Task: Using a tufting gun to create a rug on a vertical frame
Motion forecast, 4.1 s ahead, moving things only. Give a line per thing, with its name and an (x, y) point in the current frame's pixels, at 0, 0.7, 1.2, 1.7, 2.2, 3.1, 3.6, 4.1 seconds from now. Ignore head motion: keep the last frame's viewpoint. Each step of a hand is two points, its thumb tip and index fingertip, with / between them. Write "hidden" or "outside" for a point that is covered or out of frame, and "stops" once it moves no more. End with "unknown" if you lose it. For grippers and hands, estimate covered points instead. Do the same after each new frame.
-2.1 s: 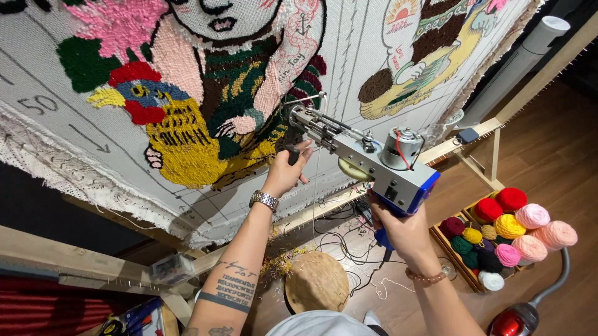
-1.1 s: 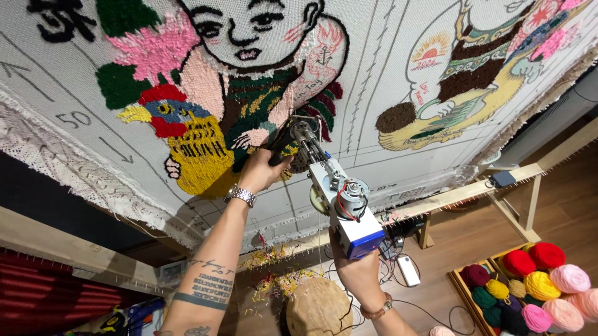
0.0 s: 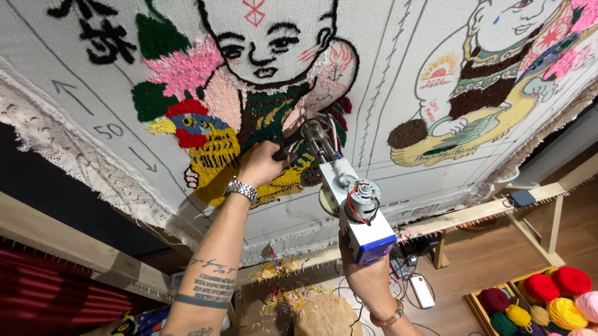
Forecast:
silver and blue tufting gun: (347, 192) (347, 185) (349, 181) (349, 170) (372, 188) (448, 242) (419, 225) (401, 222)
left hand: (294, 155)/(285, 169) (290, 149)/(281, 161) (289, 146)/(282, 154) (288, 134)/(274, 146) (322, 159)/(324, 157) (378, 209)/(383, 202) (368, 224)/(367, 223) (354, 228)/(350, 225)
right hand: (338, 246)/(345, 221) (338, 248)/(343, 223) (336, 239)/(348, 210) (339, 225)/(348, 200) (364, 240)/(368, 239) (439, 297)/(450, 309) (425, 302)/(443, 288) (408, 288)/(415, 281)

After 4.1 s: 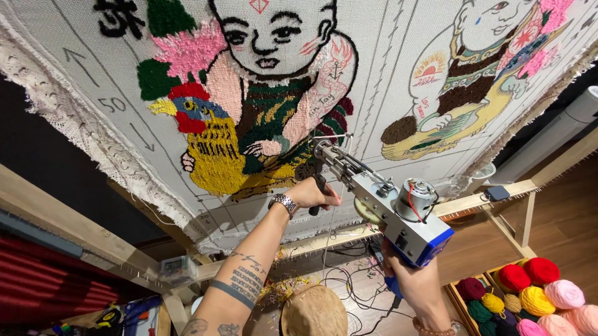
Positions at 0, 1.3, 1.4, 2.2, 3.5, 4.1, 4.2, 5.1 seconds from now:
silver and blue tufting gun: (385, 198) (338, 174) (337, 173) (340, 170) (343, 153) (350, 152) (354, 156) (431, 187)
left hand: (342, 204)/(338, 203) (299, 147)/(286, 160) (293, 148)/(284, 158) (291, 140)/(281, 153) (277, 123)/(274, 132) (284, 119)/(280, 123) (300, 118)/(282, 128) (369, 169)/(370, 173)
right hand: (389, 255)/(395, 250) (331, 224)/(339, 205) (328, 226)/(335, 207) (335, 220)/(339, 200) (335, 200)/(341, 184) (341, 199)/(341, 196) (345, 203)/(355, 188) (425, 244)/(430, 231)

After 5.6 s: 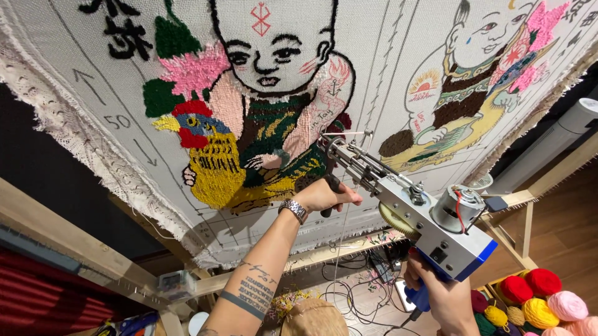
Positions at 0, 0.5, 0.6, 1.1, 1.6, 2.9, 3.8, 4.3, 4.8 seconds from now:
silver and blue tufting gun: (413, 207) (392, 213) (388, 215) (385, 211) (361, 195) (343, 182) (346, 177) (347, 172) (349, 166)
left hand: (360, 198)/(358, 205) (352, 203)/(350, 206) (349, 202)/(347, 205) (348, 199)/(344, 201) (326, 170)/(323, 176) (294, 154)/(285, 158) (294, 145)/(277, 156) (291, 143)/(276, 144) (289, 138)/(283, 145)
right hand: (413, 258)/(414, 259) (395, 267)/(399, 261) (391, 266)/(397, 262) (389, 260)/(394, 253) (359, 241)/(363, 231) (333, 231)/(343, 213) (339, 230)/(343, 213) (339, 224)/(343, 209) (340, 215)/(348, 198)

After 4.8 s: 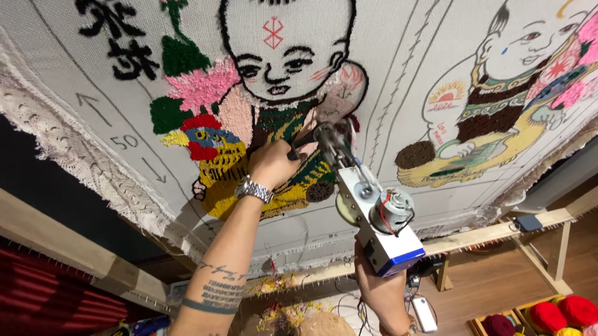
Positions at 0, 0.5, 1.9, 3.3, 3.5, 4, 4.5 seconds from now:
silver and blue tufting gun: (366, 196) (367, 193) (436, 216) (433, 244) (431, 241) (418, 236) (402, 227)
left hand: (302, 161)/(294, 169) (299, 158)/(288, 148) (379, 199)/(379, 197) (381, 225)/(382, 227) (381, 227)/(381, 227) (369, 231)/(360, 236) (366, 217)/(362, 215)
right hand: (355, 252)/(365, 232) (354, 251)/(367, 228) (437, 277)/(440, 272) (440, 301)/(444, 309) (440, 301)/(442, 300) (429, 295)/(427, 289) (408, 286)/(415, 280)

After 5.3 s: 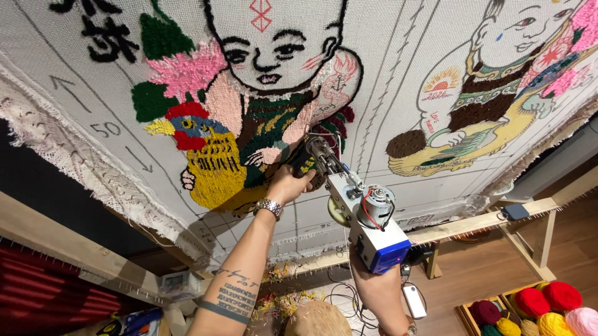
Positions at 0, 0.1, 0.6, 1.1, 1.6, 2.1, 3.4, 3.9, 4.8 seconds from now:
silver and blue tufting gun: (356, 201) (355, 198) (354, 195) (358, 194) (361, 191) (363, 183) (368, 176) (417, 196) (424, 231)
left hand: (313, 177)/(309, 193) (314, 170)/(294, 168) (308, 162)/(302, 178) (309, 160)/(302, 172) (310, 154)/(294, 162) (308, 148)/(299, 156) (310, 137)/(303, 151) (361, 176)/(357, 177) (373, 216)/(373, 220)
right hand: (349, 254)/(362, 229) (345, 254)/(360, 231) (344, 249)/(356, 227) (352, 256)/(367, 241) (349, 243)/(355, 224) (350, 239)/(358, 224) (354, 235)/(364, 217) (415, 269)/(414, 251) (429, 295)/(429, 285)

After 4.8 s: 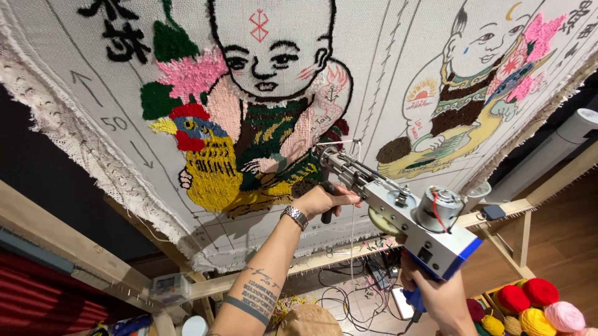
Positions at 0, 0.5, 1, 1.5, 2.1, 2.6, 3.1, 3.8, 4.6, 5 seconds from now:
silver and blue tufting gun: (402, 209) (384, 207) (359, 195) (346, 184) (353, 185) (354, 183) (356, 179) (359, 168) (381, 171) (422, 189)
left hand: (358, 198)/(358, 203) (350, 202)/(347, 206) (329, 179)/(321, 187) (316, 171)/(311, 176) (315, 169)/(323, 171) (304, 179)/(328, 157) (306, 172)/(327, 157) (319, 152)/(310, 152) (336, 152)/(333, 151) (368, 167)/(370, 173)
right hand: (406, 262)/(407, 255) (394, 255)/(393, 251) (355, 239)/(365, 224) (339, 230)/(348, 214) (343, 228)/(350, 211) (344, 224)/(352, 212) (345, 217)/(351, 204) (343, 203)/(344, 198) (374, 229)/(378, 218) (420, 245)/(417, 243)

